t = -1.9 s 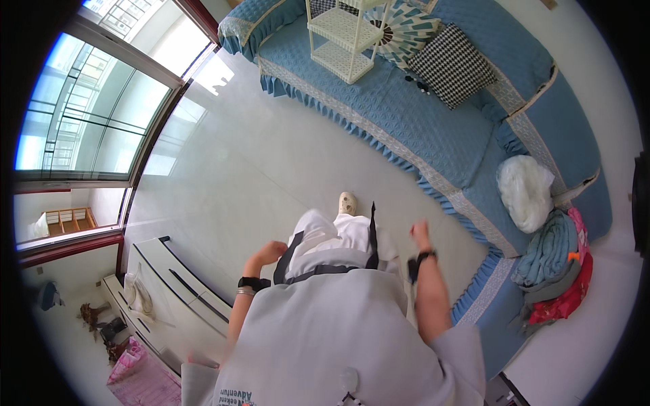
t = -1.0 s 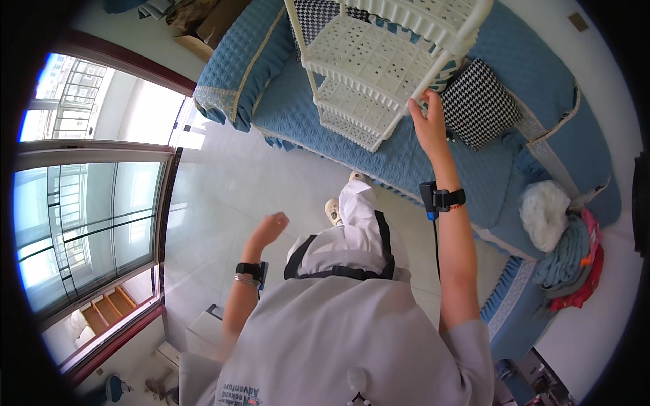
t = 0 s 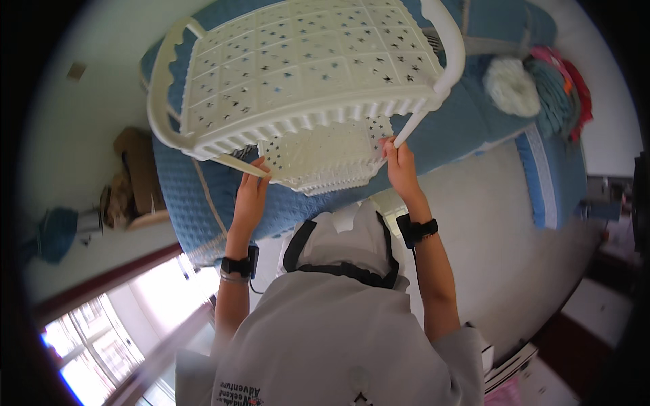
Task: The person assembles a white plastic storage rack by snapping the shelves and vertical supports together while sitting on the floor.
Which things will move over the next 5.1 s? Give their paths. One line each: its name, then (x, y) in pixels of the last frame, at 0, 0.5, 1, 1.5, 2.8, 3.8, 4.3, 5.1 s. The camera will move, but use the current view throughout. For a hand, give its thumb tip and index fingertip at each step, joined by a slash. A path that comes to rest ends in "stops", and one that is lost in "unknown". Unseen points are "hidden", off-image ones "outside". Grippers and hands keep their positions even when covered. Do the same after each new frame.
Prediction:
white plastic storage rack: (320, 117) (426, 183) (402, 285) (402, 301) (388, 267) (353, 282) (310, 307) (253, 346)
curved white plastic rack handle: (450, 41) (483, 162) (482, 264) (490, 336) (512, 241) (503, 295) (426, 386) outside
left hand: (266, 176)/(264, 164) (339, 193)/(342, 187) (358, 215)/(356, 212) (404, 234)/(403, 231) (432, 259)/(439, 252) (404, 279)/(413, 301) (341, 326)/(346, 340) (263, 384)/(259, 390)
right hand: (388, 142)/(384, 143) (457, 259)/(458, 260) (412, 318)/(412, 321) (407, 324)/(401, 328) (376, 294)/(367, 298) (383, 292)/(379, 298) (309, 335)/(310, 335) (157, 375)/(156, 376)

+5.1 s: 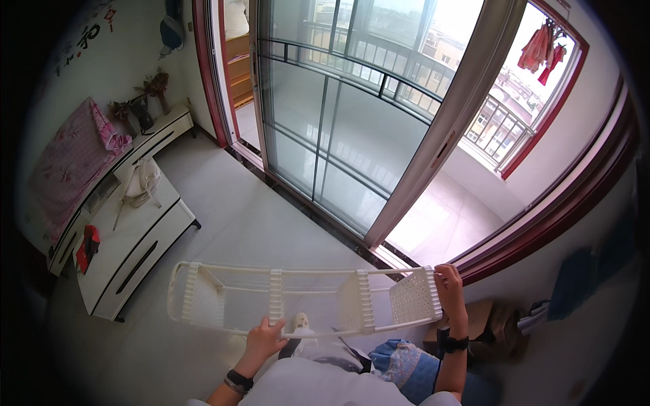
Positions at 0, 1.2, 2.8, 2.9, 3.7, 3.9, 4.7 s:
white plastic storage rack: (313, 299) (290, 246) (303, 252) (304, 253) (324, 273) (328, 282) (348, 313)
curved white plastic rack handle: (172, 291) (204, 328) (222, 338) (224, 341) (267, 376) (276, 385) outside
sliding glass door: (355, 117) (355, 117) (357, 62) (356, 62) (351, 66) (351, 69) (340, 74)
left hand: (285, 340)/(284, 323) (301, 281)/(284, 273) (324, 285)/(307, 278) (326, 286)/(308, 280) (349, 303)/(328, 302) (353, 311)/(332, 309) (375, 339)/(352, 336)

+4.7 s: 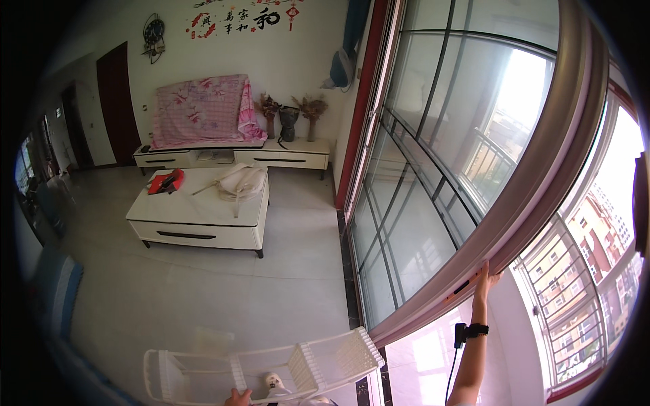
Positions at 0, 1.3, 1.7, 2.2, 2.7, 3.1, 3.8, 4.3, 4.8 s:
white plastic storage rack: (266, 373) (266, 397) (264, 396) (260, 386) (246, 373) (237, 372) (182, 355) (124, 353) (91, 319)
curved white plastic rack handle: (147, 375) (151, 402) (150, 405) (145, 392) (145, 401) outside outside hidden hidden
sliding glass door: (442, 178) (431, 181) (433, 170) (434, 174) (435, 180) (429, 194) stops
left hand: outside/(248, 387) outside outside outside/(239, 401) (240, 403)/(228, 387) (235, 401)/(224, 390) (183, 401)/(169, 391) (134, 394)/(125, 385) (94, 352)/(87, 341)
right hand: (486, 261)/(500, 262) (480, 265)/(497, 256) (479, 261)/(493, 253) (491, 242)/(499, 247) (498, 250)/(505, 252) (502, 250)/(508, 252) (291, 297)/(294, 304) (144, 340)/(151, 336) (106, 315)/(112, 313)

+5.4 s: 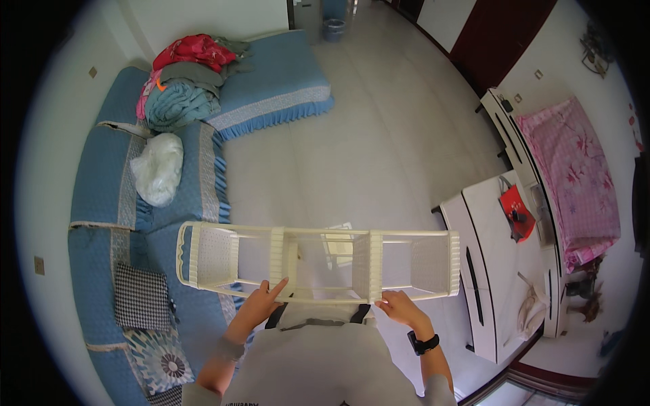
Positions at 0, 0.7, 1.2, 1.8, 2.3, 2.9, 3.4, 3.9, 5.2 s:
white plastic storage rack: (323, 264) (290, 126) (303, 61) (323, 51) (336, 49) (315, 21) (303, 2) outside (299, 3)
curved white plastic rack handle: (180, 253) (180, 110) (225, 43) (296, 17) (340, 16) outside outside outside outside
left hand: (283, 308)/(284, 280) (252, 150)/(247, 147) (276, 75)/(271, 74) (300, 52)/(302, 49) (316, 15)/(325, 3) (301, 10)/outside outside outside outside
right hand: (377, 304)/(382, 303) (337, 158)/(347, 162) (315, 70)/(322, 66) (304, 53)/(307, 59) (327, 50)/(327, 58) (312, 38)/(307, 45) (314, 21)/(308, 29) (302, 4)/(304, 7) (314, 18)/(308, 23)

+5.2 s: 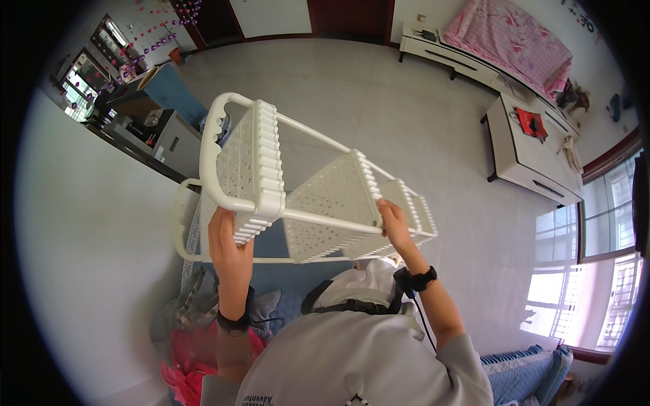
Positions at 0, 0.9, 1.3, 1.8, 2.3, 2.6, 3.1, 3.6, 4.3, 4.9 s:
white plastic storage rack: (315, 203) (406, 238) (405, 237) (381, 228) (374, 224) (363, 224) (368, 226) (375, 228) (381, 232) (379, 231)
curved white plastic rack handle: (209, 147) (292, 225) (295, 214) (317, 210) (301, 200) (313, 208) (321, 206) (305, 186) (312, 194) (324, 194)
left hand: (249, 228)/(232, 206) (334, 275)/(333, 271) (337, 269)/(335, 267) (350, 266)/(347, 263) (338, 257)/(341, 248) (329, 255)/(329, 242) (345, 274)/(336, 259) (332, 262)/(322, 245) (345, 269)/(337, 257) (359, 270)/(351, 259)
right hand: (380, 200)/(373, 214) (428, 258)/(430, 270) (430, 256)/(430, 269) (372, 274)/(374, 266) (351, 263)/(356, 258) (359, 270)/(364, 264) (359, 265)/(354, 264) (350, 257)/(342, 248) (359, 262)/(354, 258) (372, 264)/(372, 263)

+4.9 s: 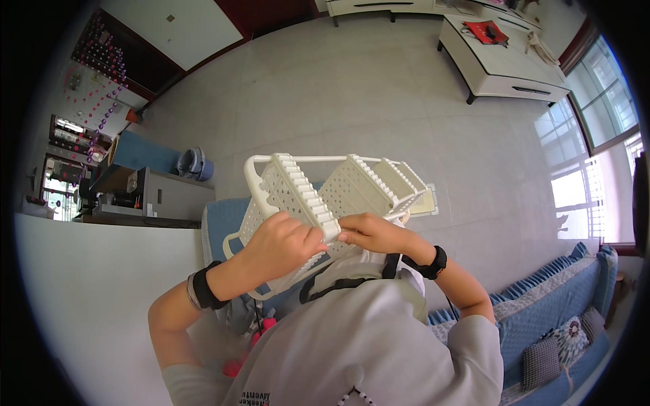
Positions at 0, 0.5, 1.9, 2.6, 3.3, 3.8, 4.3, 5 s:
white plastic storage rack: (330, 203) (324, 206) (359, 173) (342, 181) (382, 172) (384, 171) (399, 176) (482, 215)
curved white plastic rack handle: (259, 191) (258, 191) (296, 223) (298, 256) (294, 240) (271, 233) (290, 227) (440, 147)
left hand: (322, 250)/(305, 242) (316, 250)/(308, 235) (345, 253)/(332, 245) (348, 249)/(331, 245) (336, 243)/(333, 235) (280, 211)/(285, 197) (283, 206)/(285, 191) (460, 172)/(458, 152)
right hand: (338, 238)/(342, 236) (335, 235)/(339, 232) (425, 134)/(428, 136) (347, 240)/(357, 241) (342, 238)/(354, 235) (373, 204)/(386, 218) (385, 228)/(403, 239) (486, 265)/(482, 270)

